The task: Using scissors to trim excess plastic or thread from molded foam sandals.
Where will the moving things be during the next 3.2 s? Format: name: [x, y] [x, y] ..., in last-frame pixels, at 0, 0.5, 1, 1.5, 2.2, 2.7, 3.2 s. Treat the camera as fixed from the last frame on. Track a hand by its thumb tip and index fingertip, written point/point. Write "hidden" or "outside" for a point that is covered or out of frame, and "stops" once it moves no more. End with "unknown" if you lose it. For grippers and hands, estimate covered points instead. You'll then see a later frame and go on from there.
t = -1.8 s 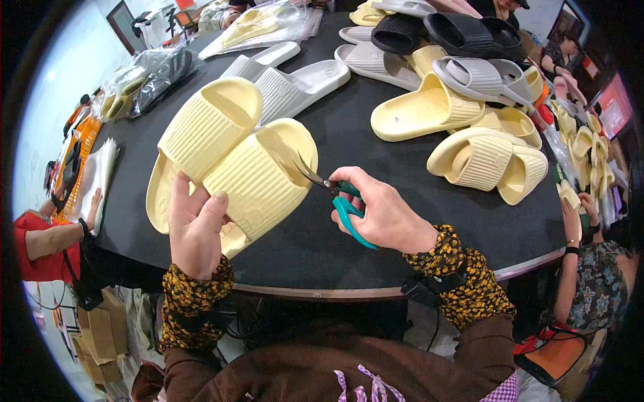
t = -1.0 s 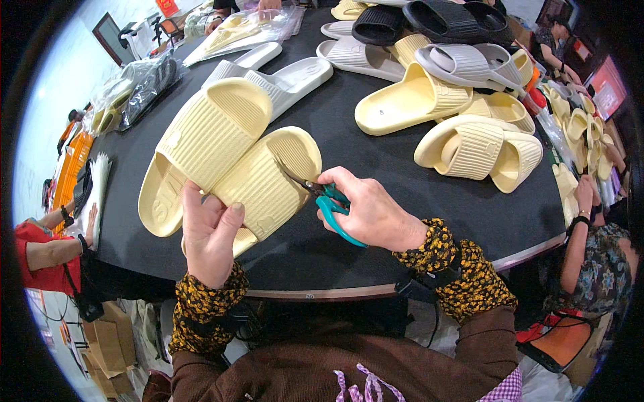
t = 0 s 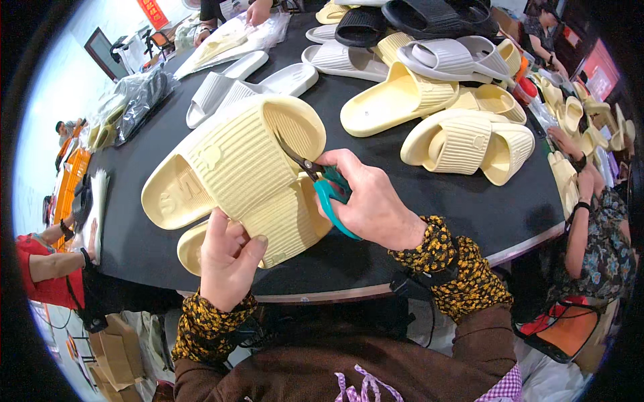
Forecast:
teal-handled scissors: [318, 176] [354, 143] [399, 111] [417, 111] [376, 131] [360, 134] [412, 110]
yellow foam sandal: [233, 159] [252, 156] [291, 148] [329, 175] [303, 185] [293, 179] [297, 130]
yellow foam sandal: [270, 229] [278, 229] [250, 247] [257, 239] [239, 237] [238, 231] [233, 201]
left hand: [260, 240]/[241, 193] [257, 241]/[246, 194] [223, 239]/[239, 196] [230, 241]/[240, 231] [232, 273]/[208, 214] [226, 269]/[202, 213] [185, 193]/[194, 169]
right hand: [319, 194]/[323, 161] [334, 165]/[350, 131] [380, 128]/[385, 102] [409, 128]/[407, 107] [367, 150]/[365, 134] [350, 150]/[348, 136] [412, 99]/[388, 105]

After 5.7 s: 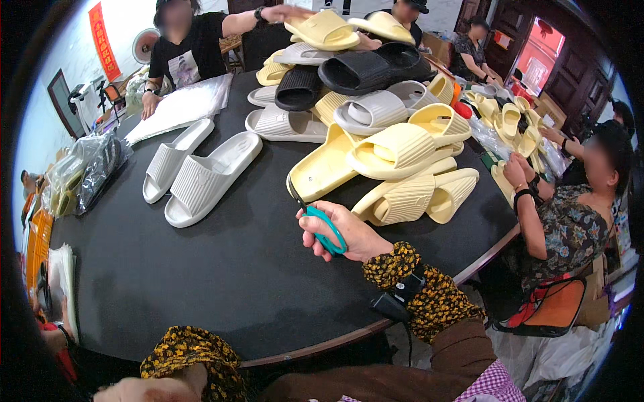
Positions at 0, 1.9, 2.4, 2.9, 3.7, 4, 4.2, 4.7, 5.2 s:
teal-handled scissors: [312, 213] hidden [311, 211] [311, 215] [307, 216] [308, 218] [313, 215] [310, 213] [311, 176]
pair of black foam sandals: hidden hidden hidden [141, 237] [141, 237] [141, 237] [156, 232] [168, 264] [188, 226]

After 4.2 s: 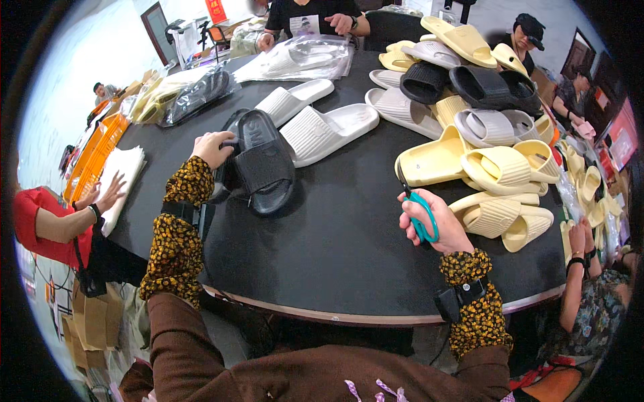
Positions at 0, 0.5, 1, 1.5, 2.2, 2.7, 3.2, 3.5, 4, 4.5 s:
teal-handled scissors: [413, 197] [410, 194] [433, 160] [388, 193] [386, 199] [396, 185] [401, 182] [404, 180] [410, 177] [412, 177]
pair of black foam sandals: [252, 161] [260, 192] [312, 160] [318, 146] [329, 149] [340, 157] [344, 159] [349, 159] stops
left hand: [230, 146]/[230, 132] [245, 171]/[251, 169] [292, 157]/[297, 140] [315, 159]/[298, 135] [320, 179]/[303, 142] [324, 197]/[318, 155] [323, 207]/[326, 165] [328, 208]/[334, 163] [328, 210]/[338, 172] [327, 209]/[341, 175]
right hand: [405, 203]/[401, 202] [403, 201]/[399, 200] [426, 167]/[419, 156] [382, 214]/[389, 187] [382, 213]/[388, 193] [390, 202]/[400, 179] [394, 200]/[405, 177] [396, 196]/[409, 174] [401, 191]/[414, 166] [405, 187]/[415, 167]

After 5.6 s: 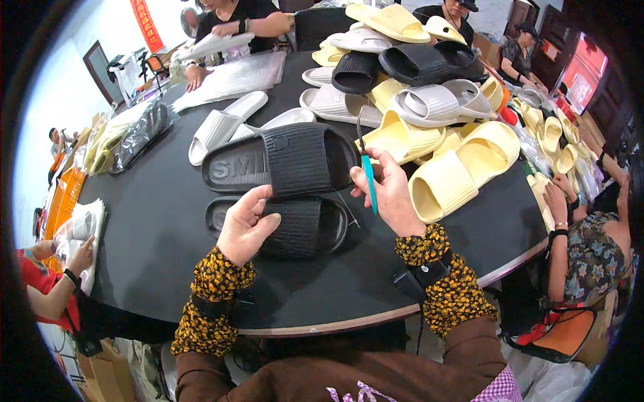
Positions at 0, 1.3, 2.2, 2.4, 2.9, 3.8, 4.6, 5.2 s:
teal-handled scissors: [365, 161] [334, 193] [360, 182] [382, 155] [370, 163] hidden [356, 171] [351, 171]
pair of black foam sandals: [282, 189] [441, 99] [447, 114] stops
pair of light gray foam sandals: [241, 123] [241, 123] [241, 123] [241, 123] [241, 123] [241, 123] [294, 189] [243, 191]
left hand: [278, 218]/[275, 189] [445, 88]/[431, 60] [413, 140]/[413, 114] [362, 145]/[366, 123] [214, 158]/[212, 151] [300, 250]/[299, 243] [278, 180]/[277, 155] [238, 178]/[230, 173]
right hand: [354, 170]/[361, 156] [330, 176]/[338, 164] [359, 163]/[355, 155] [377, 152]/[383, 142] [361, 168]/[362, 160] unknown

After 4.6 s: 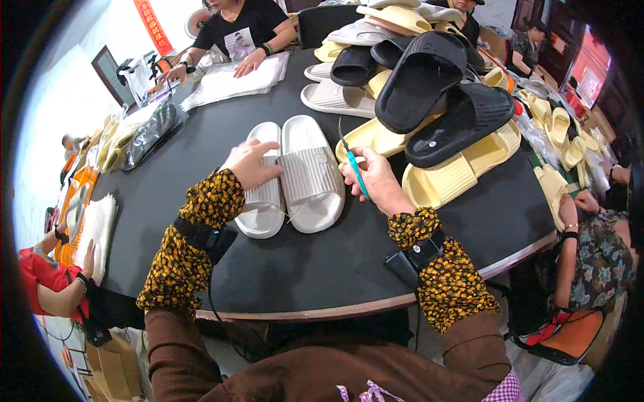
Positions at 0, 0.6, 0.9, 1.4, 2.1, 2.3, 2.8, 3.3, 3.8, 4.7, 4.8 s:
teal-handled scissors: [351, 158] [344, 157] [339, 163] [335, 162] [323, 178] [323, 178] [324, 183] [327, 169] stops
pair of light gray foam sandals: [290, 176] [243, 179] [252, 181] [270, 170] [257, 150] [254, 149] [256, 149] [261, 149] [267, 152] stops
left hand: [277, 168]/[276, 145] [239, 168]/[233, 163] [247, 170]/[244, 160] [258, 167]/[260, 152] [244, 156]/[238, 133] [242, 158]/[233, 132] [246, 173]/[234, 139] [247, 181]/[239, 147] [255, 190]/[255, 155] stops
right hand: [341, 165]/[347, 155] [336, 165]/[340, 155] [330, 173]/[333, 162] [325, 176]/[327, 158] [323, 194]/[327, 171] [324, 193]/[328, 171] [326, 194]/[328, 173] [325, 184]/[330, 159] [322, 192]/[326, 163] [324, 190]/[330, 160] [323, 190]/[331, 160]

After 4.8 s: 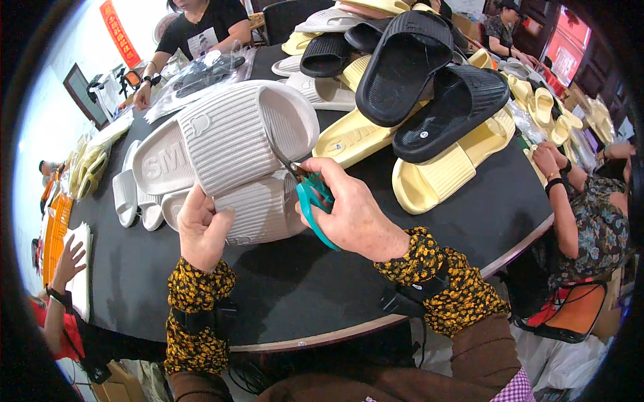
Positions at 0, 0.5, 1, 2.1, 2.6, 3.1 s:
teal-handled scissors: [305, 183] [306, 181] [308, 171] [321, 166] [308, 170] [309, 169]
pair of light gray foam sandals: [233, 169] [235, 169] [238, 166] [235, 168] [226, 168] [233, 103]
left hand: [226, 212]/[219, 168] [225, 212]/[220, 168] [227, 213]/[225, 171] [227, 204]/[225, 165] [210, 204]/[201, 171] [210, 122]/[209, 83]
right hand: [302, 205]/[307, 168] [304, 201]/[306, 169] [303, 196]/[310, 157] [313, 184]/[317, 153] [303, 178]/[308, 155] [304, 176]/[306, 164]

